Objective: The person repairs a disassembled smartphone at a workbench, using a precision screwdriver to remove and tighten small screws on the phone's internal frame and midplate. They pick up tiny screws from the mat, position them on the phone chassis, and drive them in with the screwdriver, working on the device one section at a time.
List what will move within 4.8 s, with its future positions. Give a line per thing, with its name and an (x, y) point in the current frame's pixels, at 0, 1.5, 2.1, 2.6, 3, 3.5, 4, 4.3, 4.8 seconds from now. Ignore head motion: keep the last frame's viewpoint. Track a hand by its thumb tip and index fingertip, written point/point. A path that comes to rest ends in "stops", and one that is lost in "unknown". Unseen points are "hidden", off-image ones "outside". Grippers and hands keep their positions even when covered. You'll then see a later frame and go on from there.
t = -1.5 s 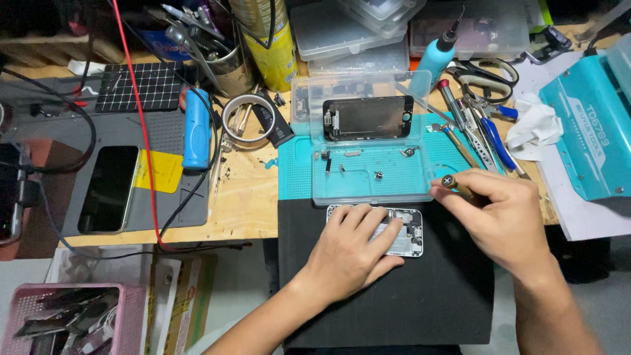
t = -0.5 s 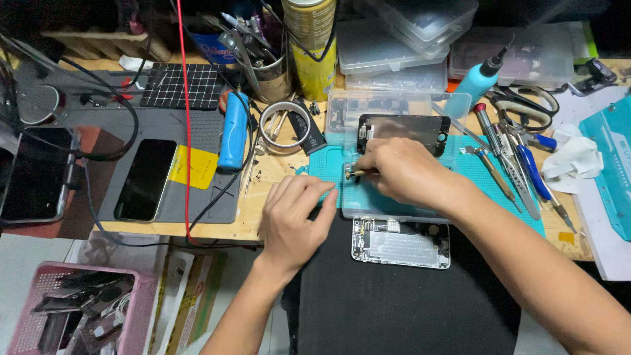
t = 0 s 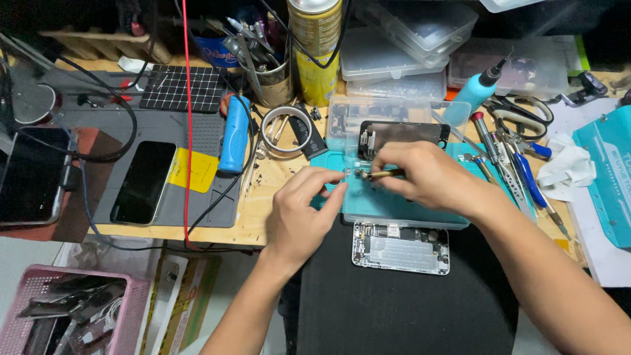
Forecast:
brass precision screwdriver: (381, 174) (495, 182) (460, 239) (444, 249) (440, 248) (437, 249) (445, 249) (481, 231) (475, 232)
small black bracket strip: hidden (442, 196) (433, 247) hidden hidden hidden hidden hidden hidden
left hand: (344, 187)/(341, 176) (436, 203)/(436, 190) (417, 269)/(431, 235) (416, 282)/(423, 265) (414, 281)/(422, 266) (419, 282)/(434, 267) (418, 281)/(432, 267) (419, 285)/(436, 266) (423, 286)/(435, 259)
right hand: (380, 185)/(380, 173) (463, 200)/(458, 189) (446, 254)/(456, 250) (437, 264)/(431, 247) (437, 263)/(429, 246) (434, 263)/(431, 247) (443, 260)/(442, 249) (465, 238)/(469, 228) (463, 240)/(463, 232)

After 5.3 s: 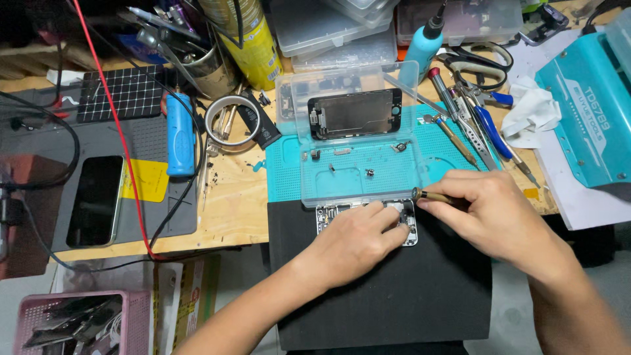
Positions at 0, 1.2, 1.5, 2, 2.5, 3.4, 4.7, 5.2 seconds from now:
brass precision screwdriver: (437, 197) (418, 211) (404, 214) (366, 152) (449, 169) (453, 173) (450, 177) (458, 167)
left hand: (393, 243)/(396, 235) (375, 231)/(381, 216) (377, 224)/(377, 211) (342, 208)/(342, 202) (401, 224)/(402, 221) (400, 223)/(400, 222) (400, 260)/(403, 237) (401, 258)/(403, 237)
right hand: (426, 207)/(426, 199) (399, 224)/(396, 220) (399, 226)/(396, 217) (366, 161)/(362, 150) (432, 174)/(432, 166) (434, 176)/(434, 169) (432, 181)/(431, 175) (444, 170)/(436, 171)

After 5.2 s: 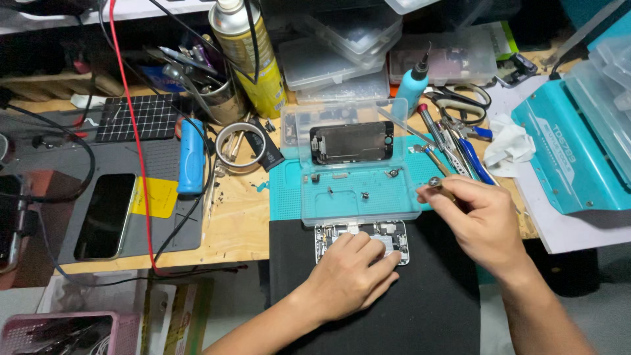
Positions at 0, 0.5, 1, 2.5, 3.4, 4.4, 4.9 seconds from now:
brass precision screwdriver: (445, 191) (429, 177) (378, 160) (370, 147) (452, 132) (421, 151) (409, 154)
left hand: (394, 277)/(396, 256) (329, 178)/(325, 157) (308, 179)/(310, 167) (301, 193)/(301, 178) (326, 176)/(330, 175) (337, 177)/(338, 176) (349, 186)/(345, 179)
right hand: (432, 194)/(426, 195) (457, 148)/(424, 167) (372, 150)/(367, 162) (369, 153)/(366, 159) (450, 129)/(433, 139) (403, 166)/(404, 152) (397, 166)/(399, 151)

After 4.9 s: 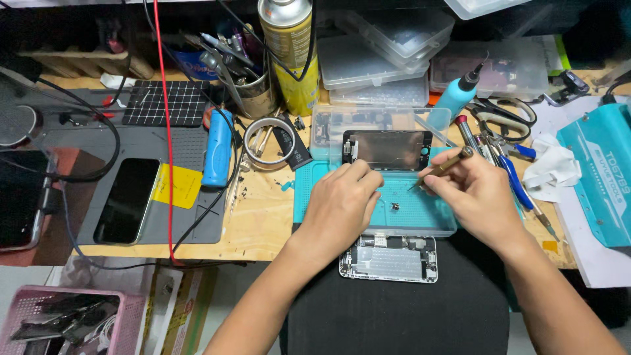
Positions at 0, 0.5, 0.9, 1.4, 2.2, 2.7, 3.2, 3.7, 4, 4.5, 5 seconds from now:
brass precision screwdriver: (444, 167) (516, 198) (522, 210) (530, 222) (528, 242) (471, 246) (453, 252) (449, 251) (446, 249) (444, 241) (449, 240)
tiny screw: hidden (443, 227) (444, 241) (442, 242) (444, 236) hidden hidden hidden hidden hidden hidden
left hand: (378, 194)/(375, 187) (439, 246)/(442, 226) (440, 251)/(440, 243) (434, 247)/(434, 242) (439, 240)/(435, 230) (416, 289)/(427, 258) (418, 286)/(419, 253) (420, 291)/(420, 252) (420, 290)/(413, 260) stops
right hand: (429, 178)/(432, 163) (504, 212)/(510, 193) (512, 228)/(520, 210) (506, 238)/(525, 221) (485, 252)/(511, 228) (455, 258)/(479, 216) (445, 260)/(461, 224) (443, 260)/(451, 226) (440, 259)/(445, 225) (449, 252)/(450, 216) (448, 253)/(456, 215)

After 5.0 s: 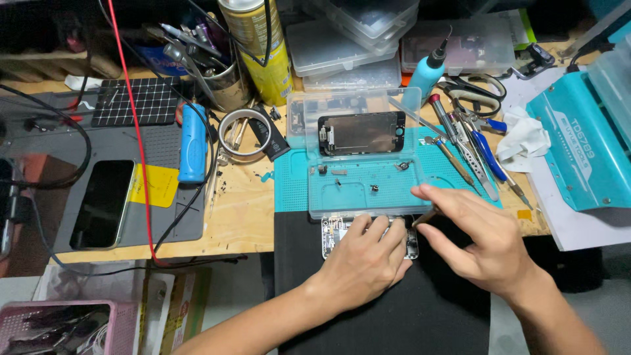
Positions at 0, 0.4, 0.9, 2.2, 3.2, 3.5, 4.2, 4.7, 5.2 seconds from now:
brass precision screwdriver: (427, 216) (436, 211) (428, 219) (407, 139) (497, 166) (507, 174) (495, 218) (473, 229) (444, 233)
tiny screw: hidden hidden hidden hidden (413, 207) (421, 208) (422, 220) (416, 220) hidden
left hand: (405, 265)/(397, 238) (408, 266)/(395, 245) (407, 266)/(396, 242) (337, 178)/(331, 174) (408, 213)/(400, 205) (418, 214)/(411, 211) (417, 223)/(413, 221) (414, 226)/(409, 221) (400, 262)/(400, 234)
right hand: (428, 230)/(431, 191) (423, 218)/(435, 191) (429, 228)/(429, 196) (399, 152)/(402, 138) (479, 177)/(498, 153) (484, 184)/(506, 165) (468, 227)/(495, 204) (445, 230)/(473, 212) (433, 241)/(450, 200)

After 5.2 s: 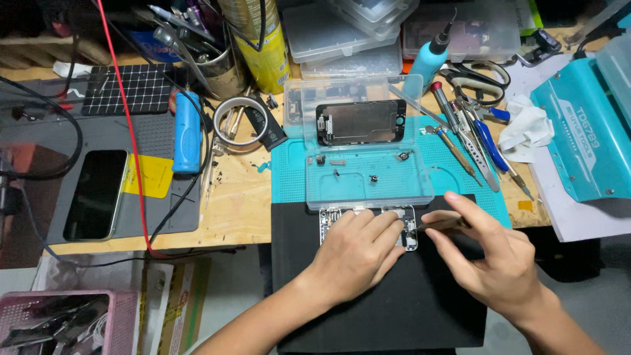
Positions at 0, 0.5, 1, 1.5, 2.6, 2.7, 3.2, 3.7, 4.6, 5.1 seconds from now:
brass precision screwdriver: (444, 225) (435, 225) (429, 226) (428, 222) (431, 217) (431, 220) (422, 220) (469, 195) (431, 154) (431, 140)
left hand: (398, 253)/(399, 225) (401, 257)/(398, 227) (400, 255)/(400, 226) (401, 254)/(397, 231) (404, 253)/(391, 238) (403, 254)/(392, 238) (404, 254)/(390, 237) (409, 258)/(404, 237) (341, 165)/(340, 155) (345, 166)/(345, 161)
right hand: (432, 233)/(451, 192) (428, 236)/(439, 197) (422, 238)/(431, 198) (423, 230)/(428, 197) (434, 229)/(431, 186) (430, 229)/(422, 196) (426, 234)/(418, 195) (455, 211)/(492, 151) (417, 158)/(426, 146) (417, 149)/(417, 141)

